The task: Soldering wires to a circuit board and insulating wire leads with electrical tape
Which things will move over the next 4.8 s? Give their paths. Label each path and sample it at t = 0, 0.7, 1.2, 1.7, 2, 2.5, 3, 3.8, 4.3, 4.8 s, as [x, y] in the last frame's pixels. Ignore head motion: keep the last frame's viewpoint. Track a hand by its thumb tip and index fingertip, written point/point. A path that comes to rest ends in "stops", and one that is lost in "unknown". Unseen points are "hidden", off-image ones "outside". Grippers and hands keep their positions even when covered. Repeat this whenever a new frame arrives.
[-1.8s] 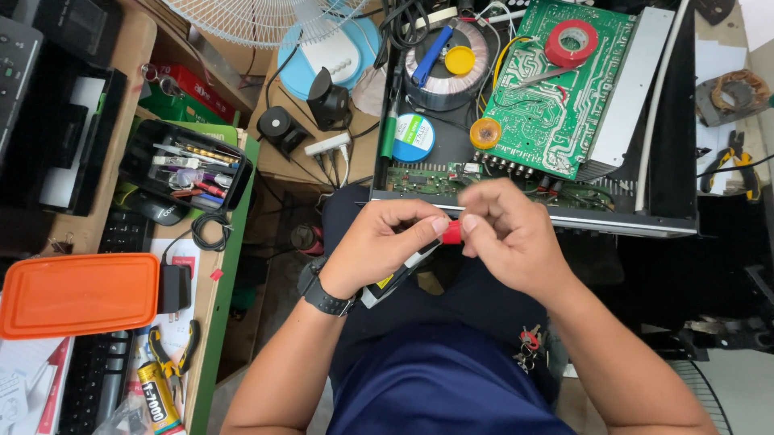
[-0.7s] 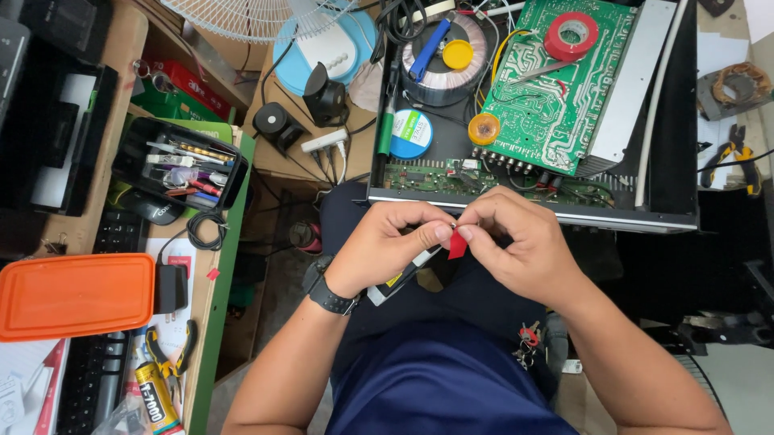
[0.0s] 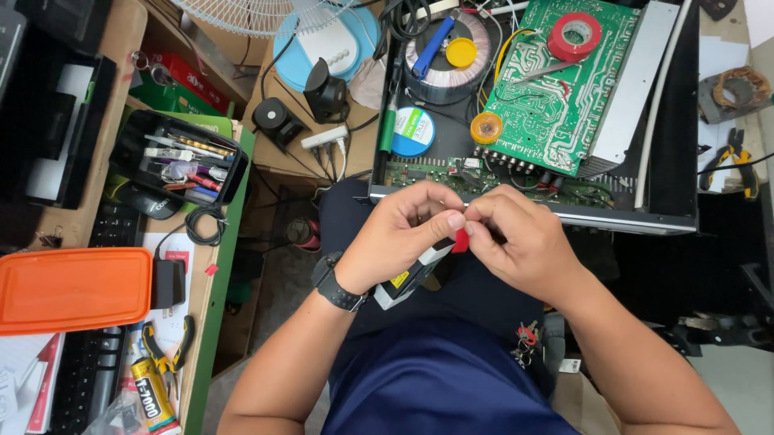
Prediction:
strip of red electrical tape: [461, 240] [458, 231] [463, 231] [493, 217] [495, 207] [487, 211] [482, 205] [470, 214] [493, 192] [491, 202]
black power adapter with white bands and wire leads: [410, 273] [410, 270] [418, 274] [427, 272] [430, 267] [435, 228] [435, 240] [429, 241] [441, 219] [434, 221]
left hand: [468, 218]/[473, 208] [460, 194]/[462, 216] [466, 198]/[468, 219] [480, 198]/[484, 217] [475, 200]/[479, 214] [475, 224]/[469, 210] [473, 221]/[479, 221] [465, 248]/[459, 210] [480, 216]/[480, 200] [479, 220]/[484, 206]
right hand: [470, 219]/[465, 219] [474, 230]/[463, 216] [478, 222]/[470, 221] [492, 210]/[491, 210] [485, 207]/[484, 203] [486, 214]/[487, 206] [474, 215]/[477, 209] [464, 223]/[465, 213] [486, 198]/[492, 187] [490, 203]/[495, 194]

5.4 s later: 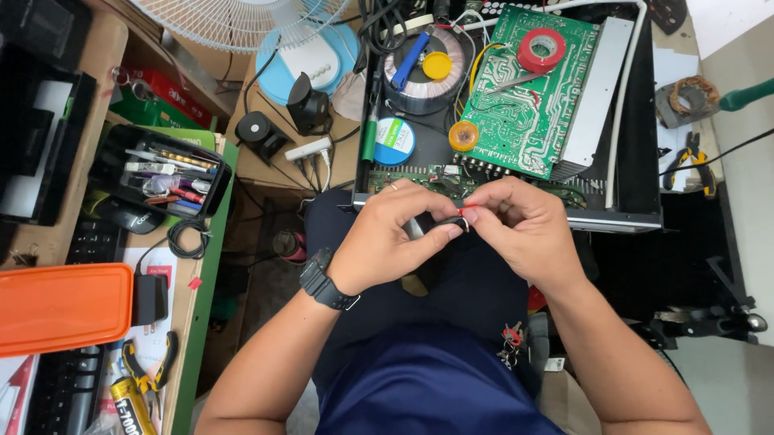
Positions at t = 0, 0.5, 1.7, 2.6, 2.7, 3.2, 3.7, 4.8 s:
strip of red electrical tape: [464, 211] [467, 194] [442, 209] [440, 213] [440, 213] [439, 215] [442, 229] [472, 215]
black power adapter with white bands and wire leads: [414, 227] [410, 228] [396, 228] [378, 232] [378, 232] [387, 231] stops
left hand: [456, 227]/[459, 212] [452, 228]/[460, 214] [438, 226]/[439, 218] [435, 231]/[438, 224] [435, 231]/[438, 224] [432, 230]/[438, 218] [431, 234]/[442, 224] [447, 238]/[457, 226]
right hand: [469, 210]/[468, 199] [470, 207]/[478, 173] [456, 209]/[447, 211] [454, 218]/[450, 219] [454, 217]/[449, 219] [452, 219]/[442, 217] [462, 220]/[448, 211] [469, 218]/[466, 223]

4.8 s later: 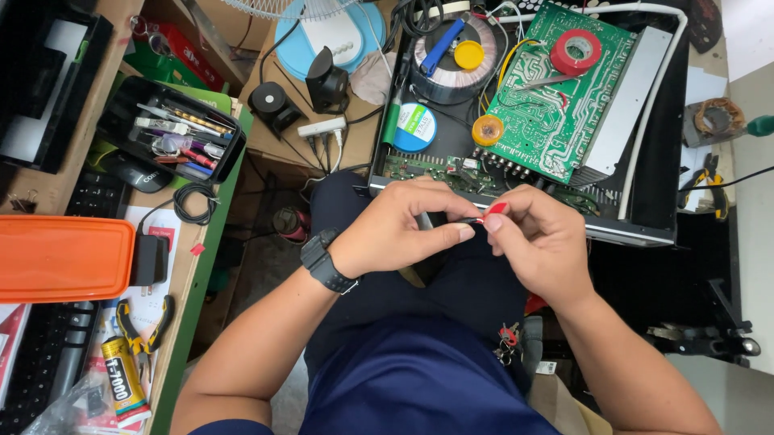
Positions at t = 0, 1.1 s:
strip of red electrical tape: [495, 210] [477, 220]
black power adapter with white bands and wire leads: [411, 222] [392, 228]
left hand: [471, 230]/[482, 219] [463, 240]/[459, 241]
right hand: [492, 213]/[488, 217] [477, 228]/[476, 235]

